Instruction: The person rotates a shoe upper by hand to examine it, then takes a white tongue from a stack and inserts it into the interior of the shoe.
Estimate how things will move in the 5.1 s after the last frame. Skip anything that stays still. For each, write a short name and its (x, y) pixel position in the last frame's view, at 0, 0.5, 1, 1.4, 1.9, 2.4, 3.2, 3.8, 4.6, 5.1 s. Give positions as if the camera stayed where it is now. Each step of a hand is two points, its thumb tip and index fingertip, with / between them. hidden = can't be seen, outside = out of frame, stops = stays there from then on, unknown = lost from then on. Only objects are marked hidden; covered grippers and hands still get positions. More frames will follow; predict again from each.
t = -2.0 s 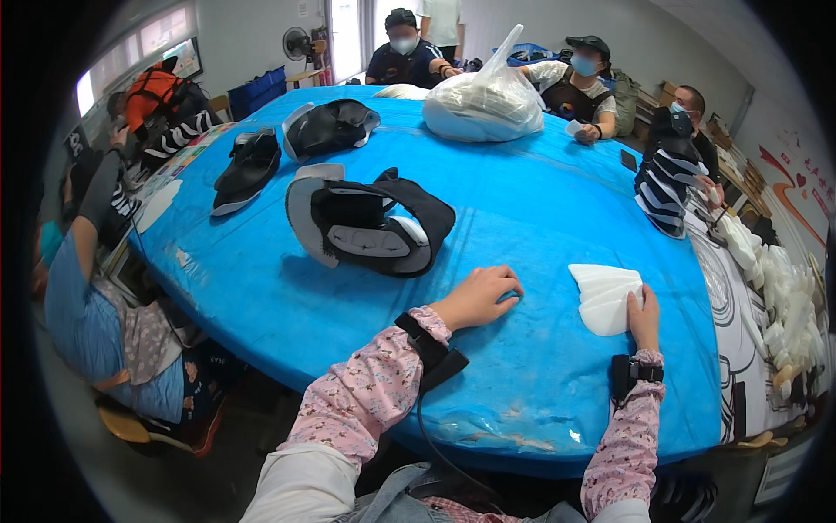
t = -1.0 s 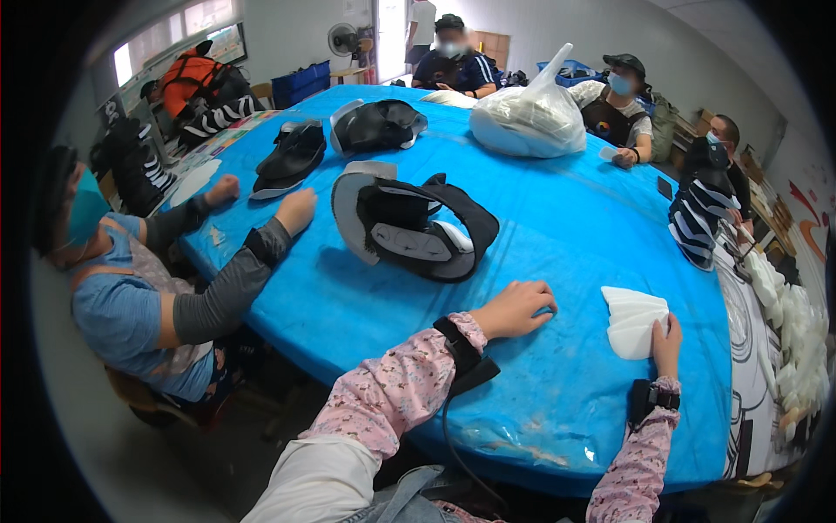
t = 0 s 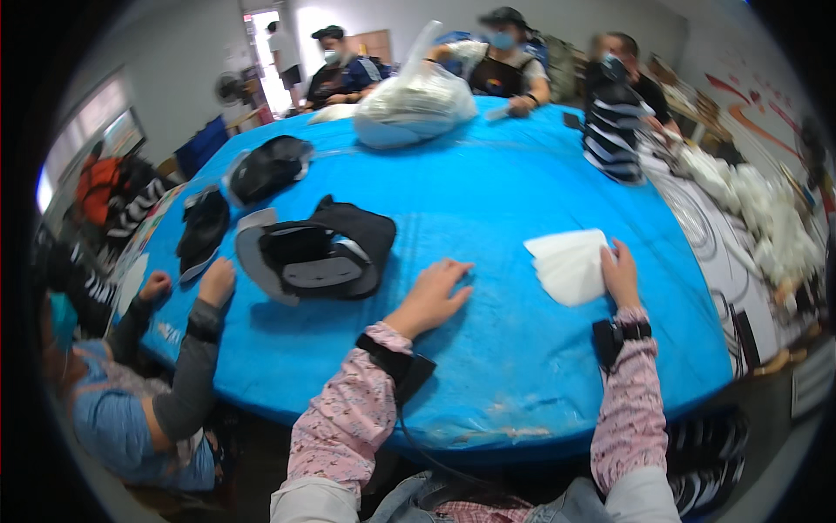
black shoe upper with grey lining: (317, 252) (317, 252) (319, 250) (341, 217) (437, 235) (435, 232) (361, 227) stops
left hand: (467, 290)/(471, 266) (417, 235)/(412, 214) (366, 221)/(327, 203) (376, 231)/(379, 202) (388, 230)/(403, 206) (420, 235)/(408, 212) (441, 261)/(449, 244) (463, 300)/(466, 275) stops

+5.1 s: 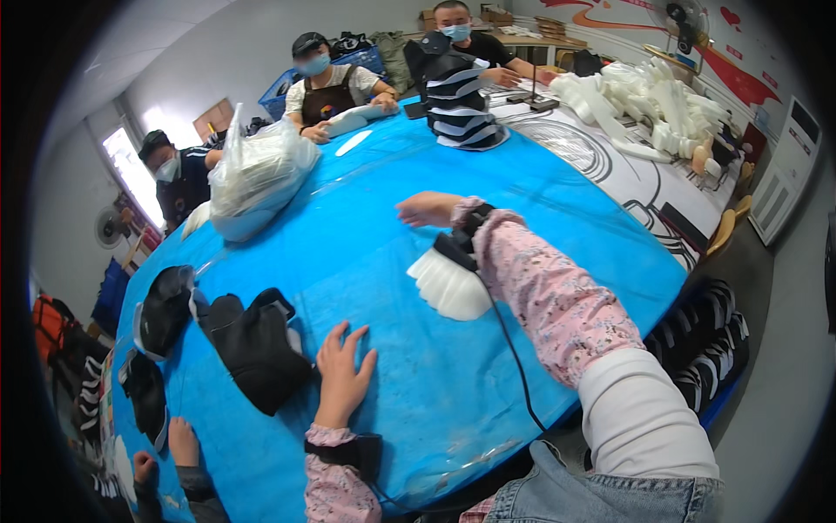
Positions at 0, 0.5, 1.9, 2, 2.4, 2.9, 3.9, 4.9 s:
thick stack of white tongue pieces: (355, 119) (355, 119) (355, 119) (355, 119) (355, 119) (355, 119) (424, 152) (453, 155)
left hand: (388, 349)/(380, 325) (375, 353)/(369, 329) (351, 341)/(339, 325) (352, 342)/(339, 326) (326, 343)/(306, 330) (339, 346)/(324, 332) (352, 346)/(336, 330) (342, 332)/(322, 315)
right hand: (422, 189)/(417, 195) (634, 126)/(639, 128) (392, 325)/(383, 318) (392, 327)/(384, 320) (414, 270)/(409, 258) (476, 217)/(475, 216) (444, 124)/(447, 143) (487, 143)/(476, 152)

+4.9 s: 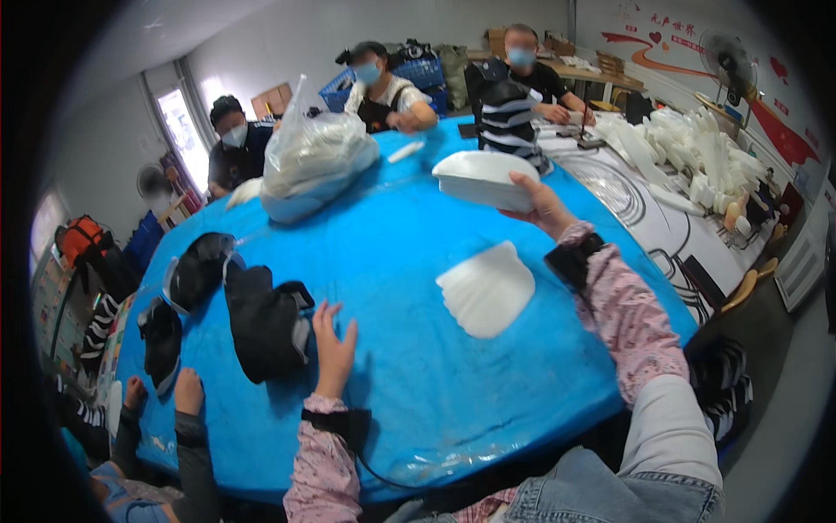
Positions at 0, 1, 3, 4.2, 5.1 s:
thick stack of white tongue pieces: (485, 180) (534, 339) (498, 389) (518, 388) (500, 396)
left hand: (356, 323)/(341, 305) (511, 337)/(494, 292) (171, 344)/(168, 326) (515, 380)/(516, 328) (526, 341)/(492, 340)
right hand: (516, 174)/(506, 181) (574, 323)/(546, 295) (566, 347)/(537, 324) (566, 339)/(548, 315) (560, 329)/(540, 318)

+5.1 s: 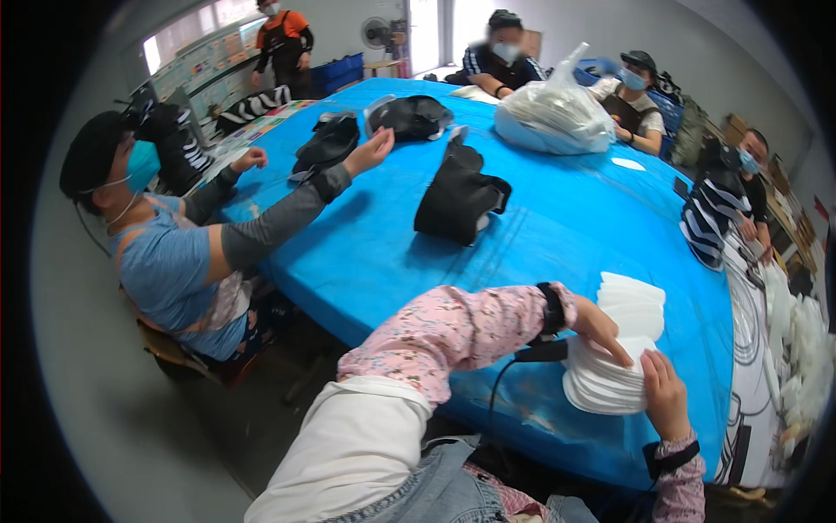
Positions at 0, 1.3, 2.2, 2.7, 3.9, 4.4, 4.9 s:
thick stack of white tongue pieces: (609, 375) (626, 341) (625, 348) (633, 351) (633, 337) (647, 300) (640, 304)
left hand: (628, 365)/(597, 349) (640, 331)/(641, 307) (670, 257)/(666, 245) (607, 403)/(641, 388) (584, 345)/(600, 287) (601, 311)/(609, 258) (618, 309)/(612, 268)
right hand: (650, 379)/(648, 357) (619, 375)/(661, 329) (626, 370)/(663, 331) (664, 332)/(671, 315) (630, 362)/(660, 327) (641, 318)/(668, 293) (656, 315)/(676, 309)

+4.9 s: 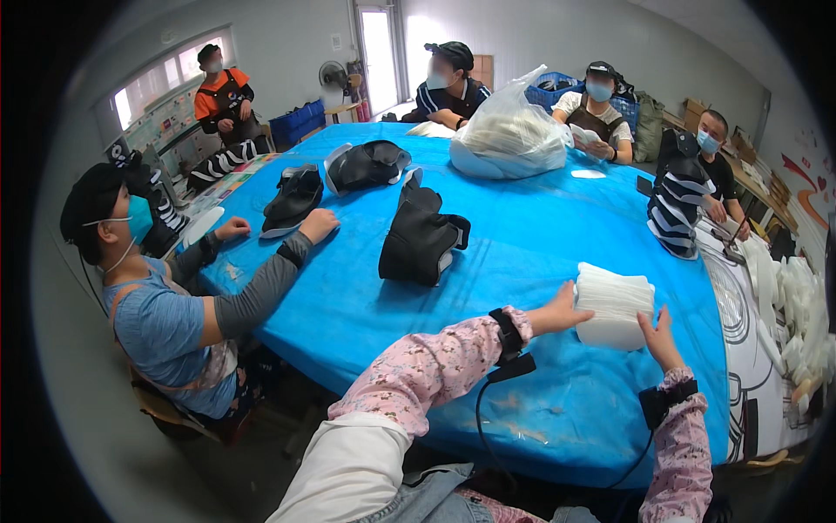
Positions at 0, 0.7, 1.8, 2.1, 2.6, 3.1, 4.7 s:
black shoe upper with grey lining: (422, 237) (419, 238) (525, 241) (531, 246) (524, 268) (536, 271) (527, 241)
left hand: (593, 320)/(582, 280) (447, 232)/(430, 202) (474, 251)/(487, 254) (476, 258)/(488, 257) (453, 227)/(483, 231) (490, 252)/(498, 237) (486, 245)/(481, 219)
right hand: (635, 317)/(655, 306) (573, 290)/(556, 283) (566, 297)/(550, 287) (576, 288)/(564, 280) (588, 287)/(585, 272) (596, 288)/(603, 273) (631, 320)/(657, 326)

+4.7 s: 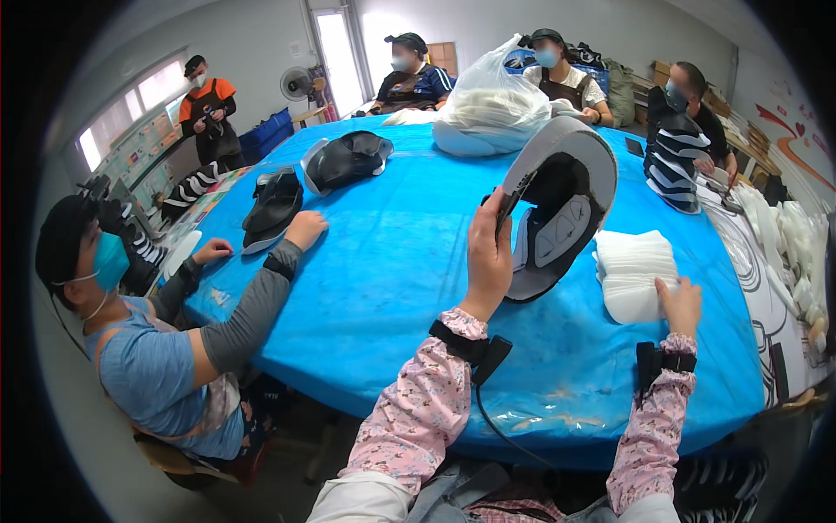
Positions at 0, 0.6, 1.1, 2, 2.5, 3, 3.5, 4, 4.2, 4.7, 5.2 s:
black shoe upper with grey lining: (555, 209) (525, 193) (583, 222) (581, 225) (589, 232) (591, 225) (596, 227) (603, 238) stops
single white tongue piece: (635, 305) (625, 322) (600, 335) (600, 303) (596, 298) (577, 285) (570, 287) (556, 285) (556, 284) (567, 271) (565, 271)
left hand: (510, 220)/(501, 191) (494, 227)/(512, 195) (537, 246)/(555, 214) (590, 296)/(567, 226) (589, 322)/(581, 236) (590, 311)/(583, 247) (584, 283)/(569, 265) (568, 265)/(554, 263) (563, 257)/(558, 261) (565, 264)/(558, 255) (564, 264)/(554, 259)
right hand: (658, 283)/(683, 286) (641, 258)/(643, 278) (612, 280)/(603, 277) (624, 265)/(605, 265) (620, 269)/(603, 267) (592, 285)/(590, 268) (566, 302)/(586, 265) (546, 296)/(552, 285) (551, 294)/(553, 294) (580, 272)/(581, 275) (582, 271)/(586, 277)

